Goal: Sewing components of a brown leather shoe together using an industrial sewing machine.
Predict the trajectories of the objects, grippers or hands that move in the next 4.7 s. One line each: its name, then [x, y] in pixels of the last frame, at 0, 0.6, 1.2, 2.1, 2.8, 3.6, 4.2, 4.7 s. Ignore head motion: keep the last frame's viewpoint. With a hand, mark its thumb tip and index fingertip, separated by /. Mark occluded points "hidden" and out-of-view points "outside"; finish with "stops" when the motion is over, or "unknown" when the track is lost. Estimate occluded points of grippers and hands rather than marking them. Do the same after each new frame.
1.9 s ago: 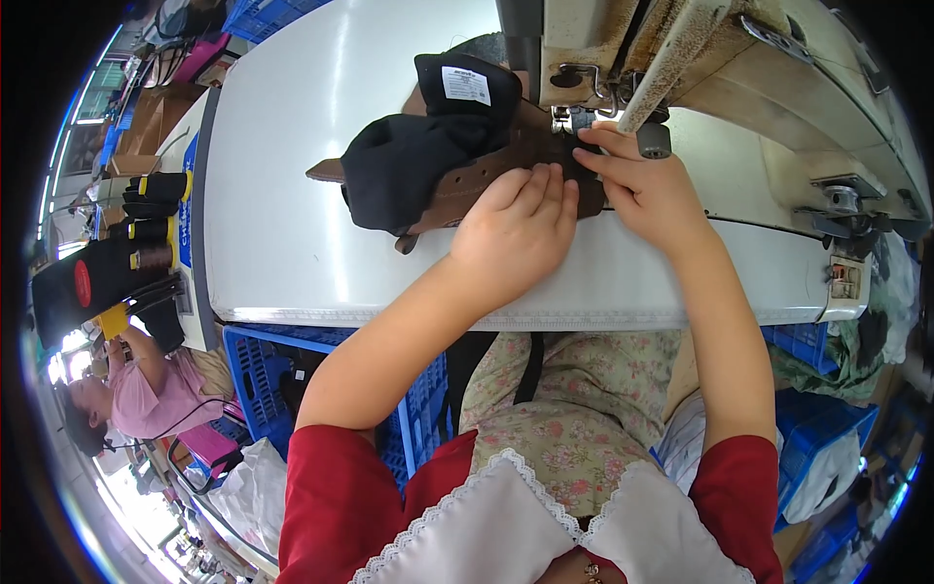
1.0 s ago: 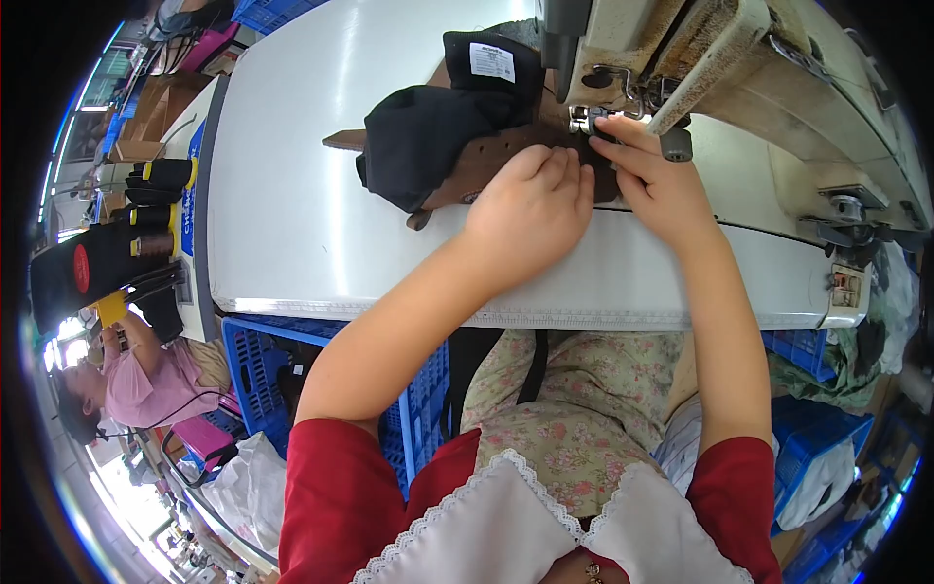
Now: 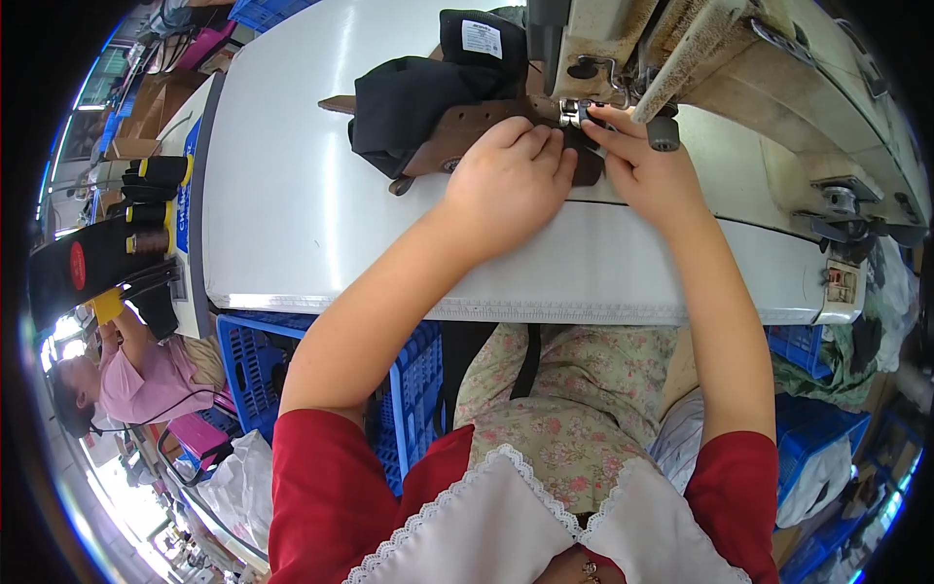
brown leather shoe upper with black lining: [467, 108] [460, 96] [464, 74] [470, 59] [480, 51] [507, 78] stops
left hand: [544, 179]/[565, 150] [537, 173]/[557, 148] [516, 158]/[553, 132] [510, 139]/[546, 122] [518, 145]/[534, 124] [538, 125]/[497, 133] stops

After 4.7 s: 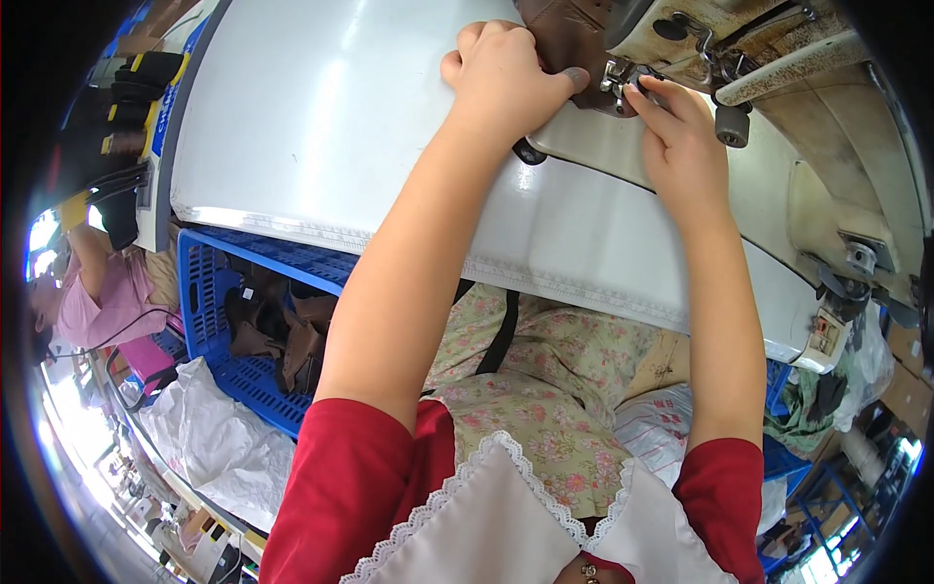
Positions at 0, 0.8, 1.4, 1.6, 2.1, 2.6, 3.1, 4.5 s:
brown leather shoe upper with black lining: [565, 29] [568, 24] [570, 22] [567, 19] [565, 16] [566, 5] outside outside
left hand: [576, 86]/[532, 82] [577, 77]/[536, 68] stops
right hand: [652, 120]/[628, 93] [655, 121]/[628, 90] [653, 120]/[627, 88] [652, 120]/[626, 86] [650, 119]/[628, 86] [650, 122]/[627, 88] [649, 122]/[627, 89] [729, 232]/[727, 202]

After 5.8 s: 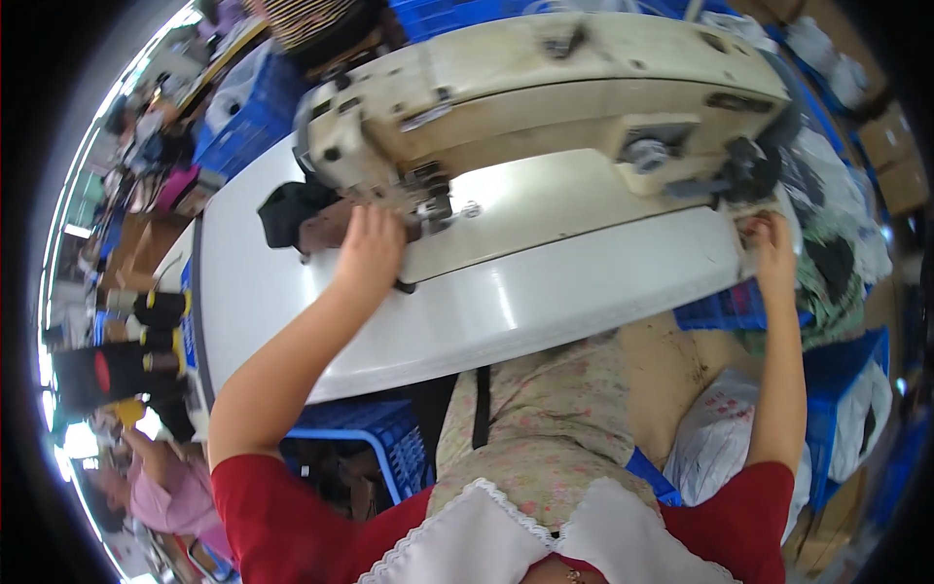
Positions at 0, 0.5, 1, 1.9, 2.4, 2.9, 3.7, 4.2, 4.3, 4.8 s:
brown leather shoe upper with black lining: [324, 223] [323, 248] [324, 248] [329, 252] [360, 249] [360, 249] hidden hidden hidden hidden
orange-handled thread snips: [753, 229] [610, 286] [602, 219] [562, 219] [558, 218] [558, 267] hidden hidden hidden hidden
left hand: [390, 250]/[397, 212] [390, 257]/[387, 222] [356, 253]/[356, 215] [356, 253]/[358, 210] [426, 286]/[441, 247] [530, 364]/[563, 338] [516, 409]/[549, 389] [486, 422]/[516, 413] [480, 411]/[508, 404] [492, 399]/[522, 382]
right hand: [760, 226]/[756, 219] [613, 268]/[601, 252] [594, 228]/[602, 202] [581, 237]/[582, 214] [580, 231]/[581, 219] [784, 222]/[790, 216] [698, 89]/[696, 93] [695, 104]/[695, 97] [682, 98]/[683, 93] [748, 146]/[735, 147]

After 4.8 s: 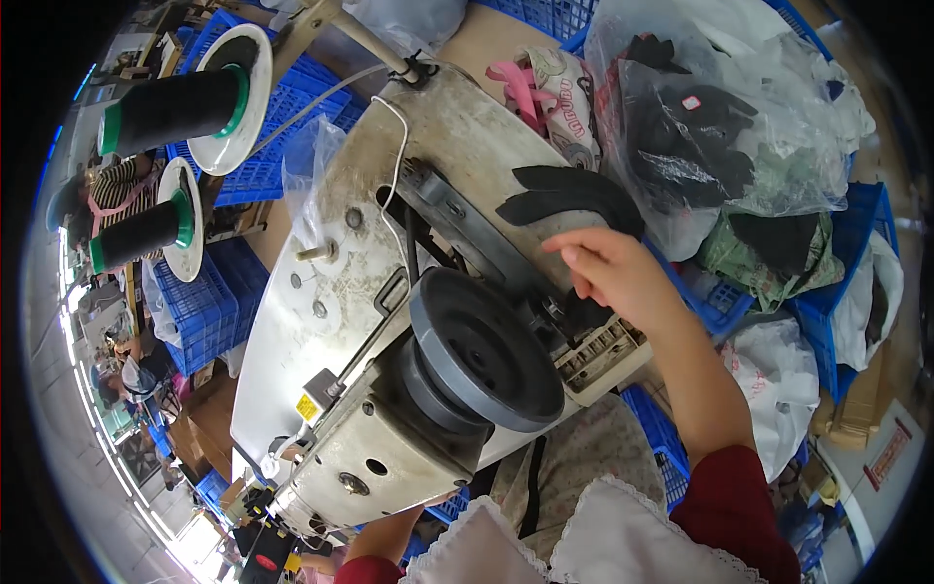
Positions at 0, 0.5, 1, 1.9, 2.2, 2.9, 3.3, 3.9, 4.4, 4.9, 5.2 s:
left hand: [459, 478]/[467, 470] [460, 478]/[469, 471] [460, 479]/[470, 471] [459, 479]/[470, 471] [459, 478]/[469, 472] [456, 480]/[466, 473] [456, 479]/[467, 472] [456, 480]/[468, 472] [467, 535]/[479, 521] [480, 277]/[486, 261] [482, 285]/[476, 277]
right hand: [566, 254]/[551, 252] [589, 326]/[562, 294] [569, 302]/[570, 290] [575, 314]/[571, 306] [575, 306]/[571, 301] [577, 321]/[575, 312] [572, 297]/[564, 291] [584, 316]/[579, 308] [569, 315]/[570, 310] [548, 318]/[548, 316] [546, 321]/[542, 320]

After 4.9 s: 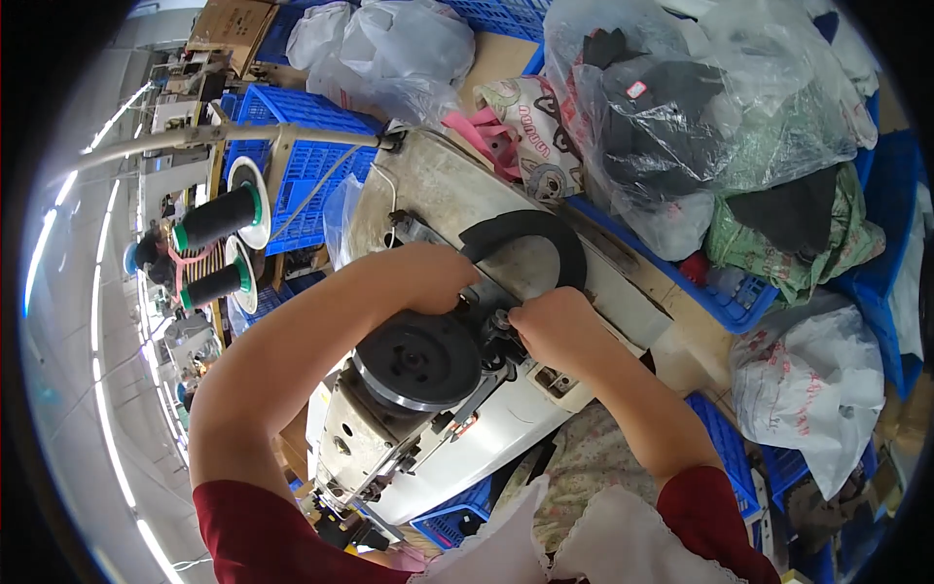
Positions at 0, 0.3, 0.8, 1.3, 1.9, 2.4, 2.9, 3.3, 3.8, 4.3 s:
left hand: [457, 297]/[469, 283] [461, 303]/[460, 297] [506, 315]/[503, 311] [505, 314]/[503, 314] [510, 311]/[507, 304] [486, 304]/[482, 302] [506, 295]/[503, 287] [523, 396]/[523, 392] [586, 477]/[583, 462] [594, 487]/[607, 471]
right hand: [525, 328]/[526, 326] [522, 330]/[520, 330] [526, 332]/[525, 332] [519, 332]/[526, 332] [520, 334]/[526, 333] [523, 335]/[529, 334] [503, 319]/[498, 282] [552, 316]/[534, 297] [525, 296]/[517, 287] [488, 271]/[499, 267]

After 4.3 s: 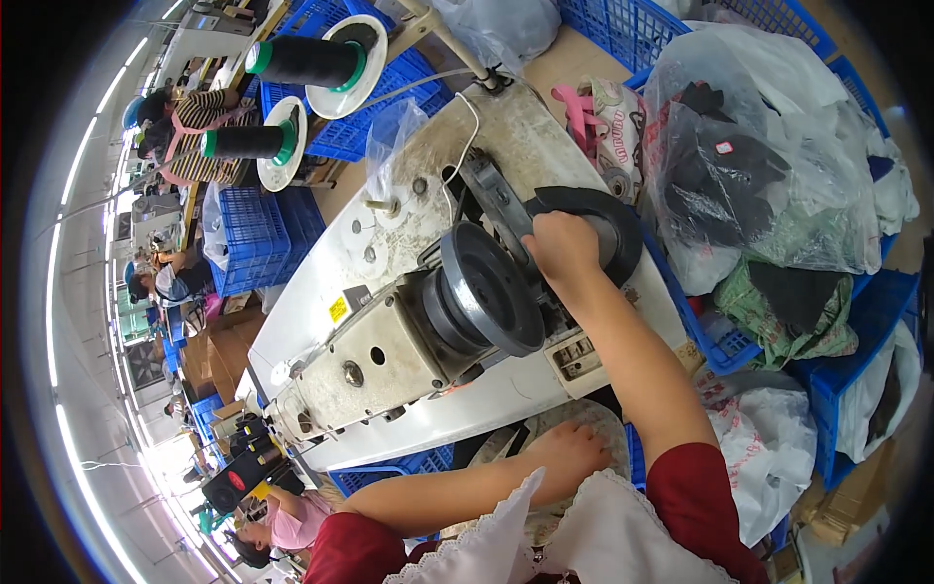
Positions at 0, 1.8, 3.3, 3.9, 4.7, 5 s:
left hand: [579, 472]/[595, 460] [570, 455]/[577, 444] [528, 281]/[525, 275] [533, 276]/[531, 274] [541, 285]/[536, 283] [532, 271]/[528, 266]
right hand: [530, 239]/[541, 239] [572, 282]/[574, 283] [562, 334]/[567, 334] stops

